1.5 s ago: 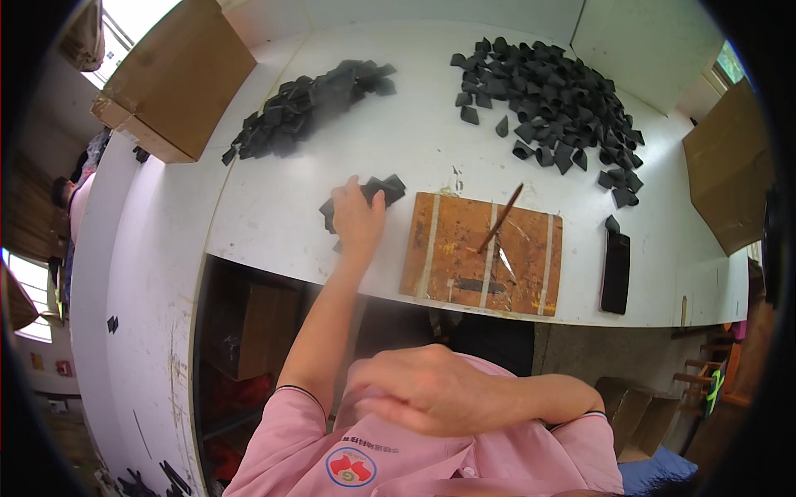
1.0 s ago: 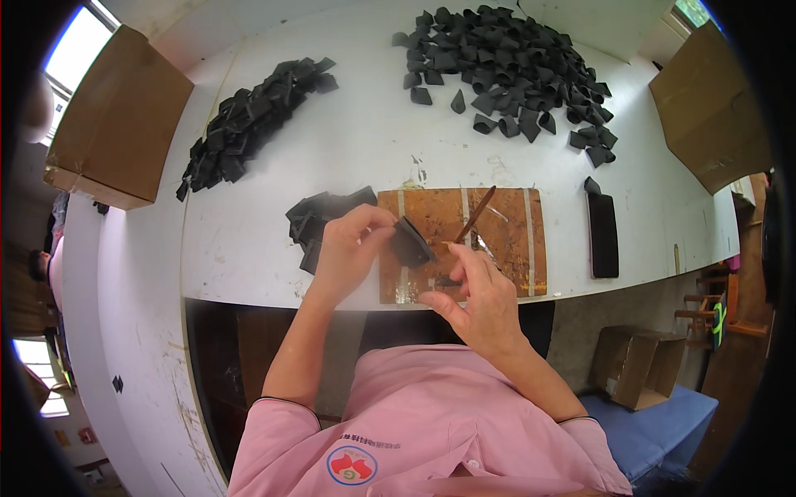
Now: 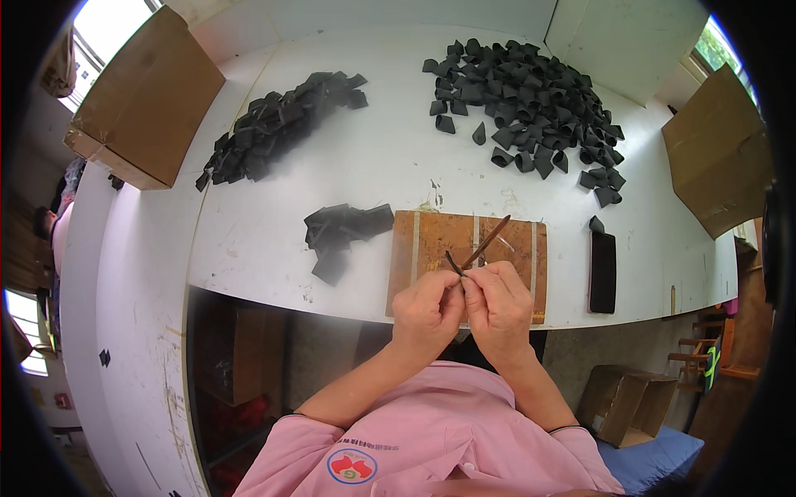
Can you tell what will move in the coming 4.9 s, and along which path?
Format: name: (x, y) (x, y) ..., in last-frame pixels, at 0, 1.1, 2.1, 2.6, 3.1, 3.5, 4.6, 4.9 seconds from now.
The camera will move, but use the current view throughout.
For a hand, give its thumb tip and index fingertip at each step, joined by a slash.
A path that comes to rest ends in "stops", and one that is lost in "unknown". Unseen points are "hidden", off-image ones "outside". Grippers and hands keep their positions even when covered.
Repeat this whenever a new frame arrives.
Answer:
black fabric sleeve piece: (456, 267) (478, 229) (469, 215) (572, 147) hidden hidden hidden hidden
left hand: (455, 283)/(455, 280) (455, 215)/(463, 203) (436, 204)/(447, 206) (435, 240)/(426, 218) (362, 237)/(362, 232) (422, 287)/(418, 272) (448, 291)/(446, 285) (449, 283)/(449, 266)
right hand: (466, 284)/(471, 274) (491, 206)/(485, 232) (486, 234)/(502, 225) (562, 175)/(546, 179) (465, 288)/(462, 292) (464, 264)/(450, 267) (455, 289)/(462, 283) (471, 274)/(472, 275)

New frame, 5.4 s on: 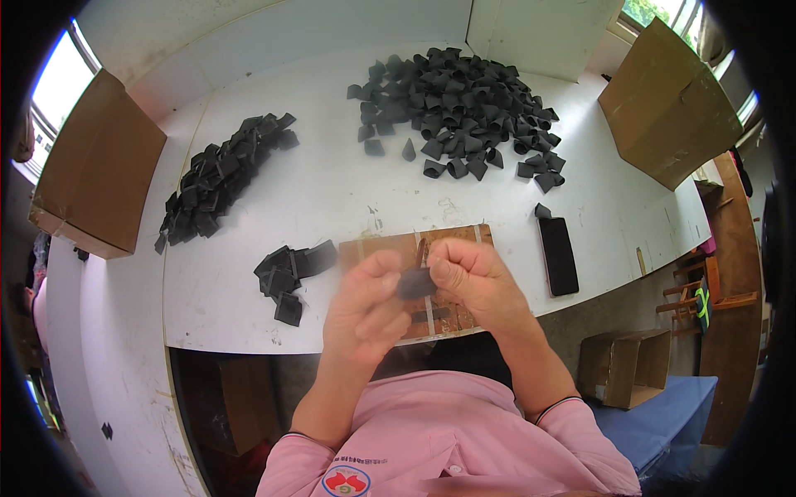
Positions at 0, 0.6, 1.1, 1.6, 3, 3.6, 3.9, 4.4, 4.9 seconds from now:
black fabric sleeve piece: (415, 283) (421, 255) (400, 259) hidden (512, 198) stops
black fabric sleeve piece: (323, 255) (323, 255) (323, 255) (325, 249) (397, 281) (399, 282) (405, 300) (422, 264) (415, 259)
left hand: (386, 279)/(395, 262) (409, 250)/(411, 229) (379, 254)/(383, 252) (322, 260)/(312, 243) (389, 295)/(390, 293) (383, 289)/(379, 279) (401, 301)/(394, 281) (395, 269)/(411, 230) (392, 253)/(391, 224)
right hand: (431, 256)/(435, 277) (426, 260)/(438, 237) (419, 263)/(426, 252) (460, 250)/(451, 254) (404, 310)/(414, 288) (410, 293)/(412, 288) (424, 298)/(421, 306) (431, 231)/(436, 257) (418, 241)/(426, 261)

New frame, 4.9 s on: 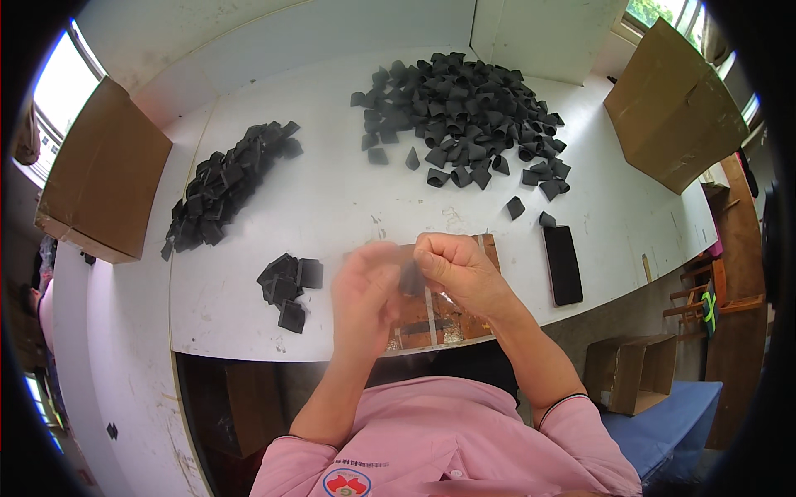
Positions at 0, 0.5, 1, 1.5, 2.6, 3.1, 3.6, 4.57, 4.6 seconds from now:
black fabric sleeve piece: (410, 275) (397, 257) (403, 258) (426, 245) (408, 305) hidden hidden hidden hidden
black fabric sleeve piece: (311, 273) (311, 273) (311, 273) (311, 273) (311, 273) (312, 271) (391, 317) (391, 320) (385, 313)
left hand: (389, 267)/(389, 238) (363, 247)/(371, 250) (383, 254)/(386, 253) (376, 269)/(369, 243) (393, 321)/(388, 314) (315, 274)/(303, 272) (380, 326)/(382, 323) (392, 326)/(393, 321) (386, 323)/(387, 318)
right hand: (414, 256)/(422, 275) (409, 280)/(423, 257) (420, 275)/(431, 272) (445, 260)/(449, 267) (436, 308)/(437, 310) (477, 260)/(470, 261) (401, 298)/(389, 302) (402, 328)/(404, 315) (404, 327)/(403, 315)

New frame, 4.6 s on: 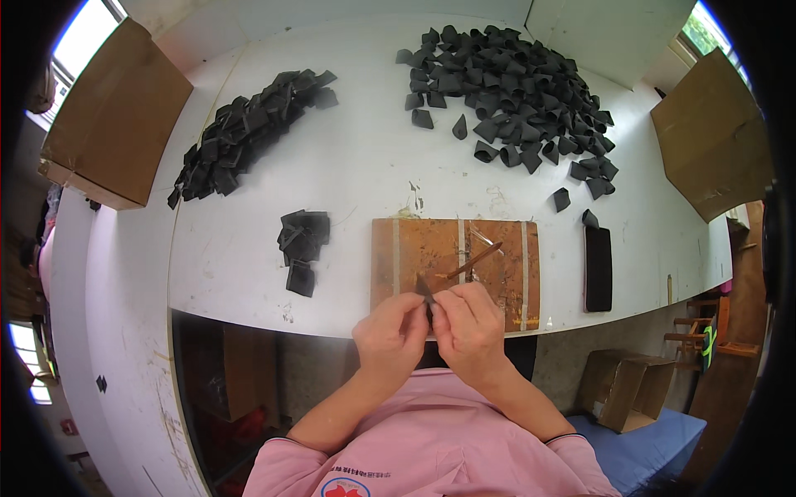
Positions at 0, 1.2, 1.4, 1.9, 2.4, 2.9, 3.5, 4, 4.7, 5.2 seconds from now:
black fabric sleeve piece: (425, 296) (480, 255) (476, 254) (511, 261) (477, 244) (471, 247) hidden hidden hidden hidden
black fabric sleeve piece: (300, 280) (300, 280) (300, 280) (300, 280) (300, 280) (300, 280) (319, 287) (426, 342) (447, 335) (428, 305)
left hand: (420, 305)/(421, 300) (434, 240)/(448, 221) (437, 243)/(448, 219) (485, 249)/(484, 236) (421, 234)/(429, 229) (470, 241)/(469, 236) (307, 285)/(305, 280) (419, 324)/(414, 323) (425, 332)/(428, 320) (421, 321)/(418, 319)
right hand: (439, 312)/(441, 299) (484, 223)/(480, 250) (480, 223)/(476, 252) (473, 276)/(503, 238) (480, 254)/(495, 246) (485, 251)/(498, 248) (454, 298)/(443, 309) (427, 296)/(399, 313) (451, 302)/(440, 302) (439, 308)/(454, 288)

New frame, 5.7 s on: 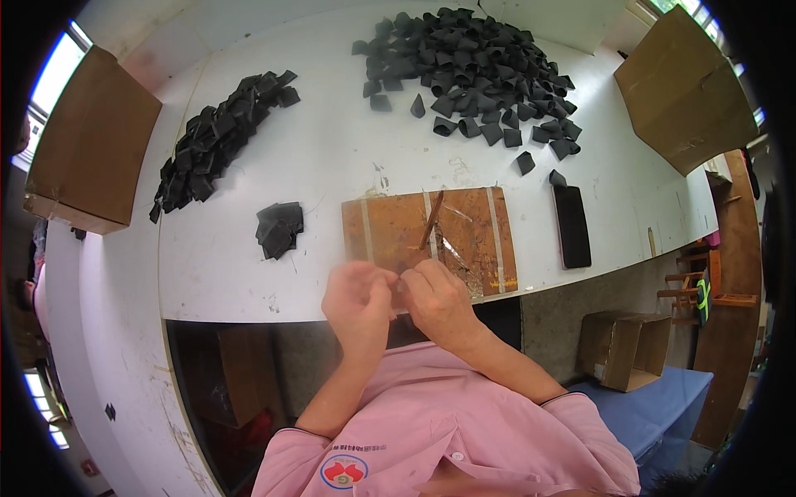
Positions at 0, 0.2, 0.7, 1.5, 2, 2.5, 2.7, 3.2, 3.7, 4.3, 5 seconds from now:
black fabric sleeve piece: (398, 288) (398, 267) (412, 268) (437, 248) (422, 220) (424, 210) (408, 200) (424, 209) (427, 209) hidden hidden
left hand: (380, 277)/(372, 267) (397, 278)/(394, 275) (408, 269)/(406, 273) (394, 238)/(408, 215) (388, 214)/(401, 195) (392, 208)/(400, 197) (371, 204)/(379, 198) (410, 211)/(414, 189) (395, 214)/(392, 204) (288, 235)/(287, 226) (340, 250)/(346, 245)
right hand: (407, 286)/(410, 281) (409, 278)/(410, 272) (424, 274)/(425, 273) (455, 219)/(449, 249) (429, 200)/(429, 224) (419, 236)/(435, 197) (432, 227)/(435, 199) (427, 242)/(437, 210) (436, 220)/(437, 208) (418, 268)/(414, 280) (361, 231)/(349, 246)

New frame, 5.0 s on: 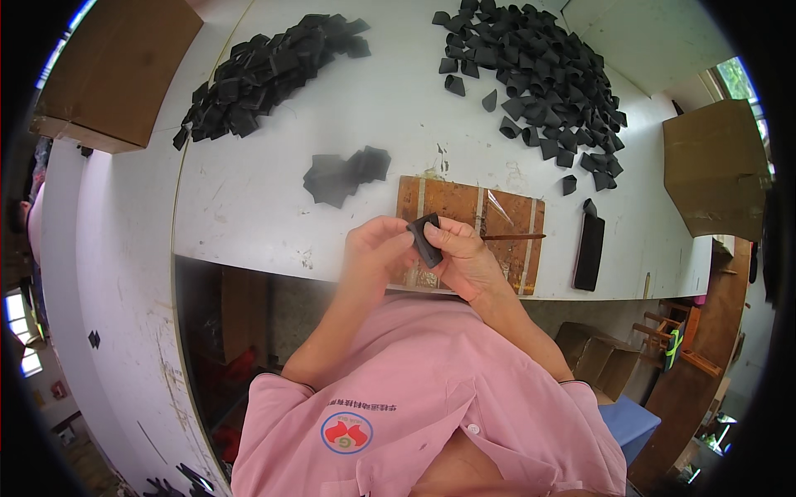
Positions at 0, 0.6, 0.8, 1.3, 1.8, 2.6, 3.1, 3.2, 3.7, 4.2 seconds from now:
black fabric sleeve piece: (425, 240) (431, 247) (433, 249) (477, 247) (475, 268) (496, 241) (505, 235) (494, 226) (505, 236) (501, 228)
left hand: (405, 232)/(410, 227) (406, 239)/(403, 237) (404, 244)/(403, 235) (458, 264)/(455, 253) (463, 270)/(470, 251) (482, 235)/(487, 217) (495, 231)/(498, 222) (479, 219)/(482, 215) (495, 236)/(505, 221) (482, 226)/(485, 213)
right hand: (432, 221)/(415, 230) (422, 249)/(426, 241) (446, 261)/(449, 251) (475, 270)/(482, 264) (485, 268)/(480, 259) (509, 225)/(499, 242) (496, 253)/(523, 229) (500, 249)/(523, 228) (506, 252)/(521, 236) (525, 232)/(533, 235)

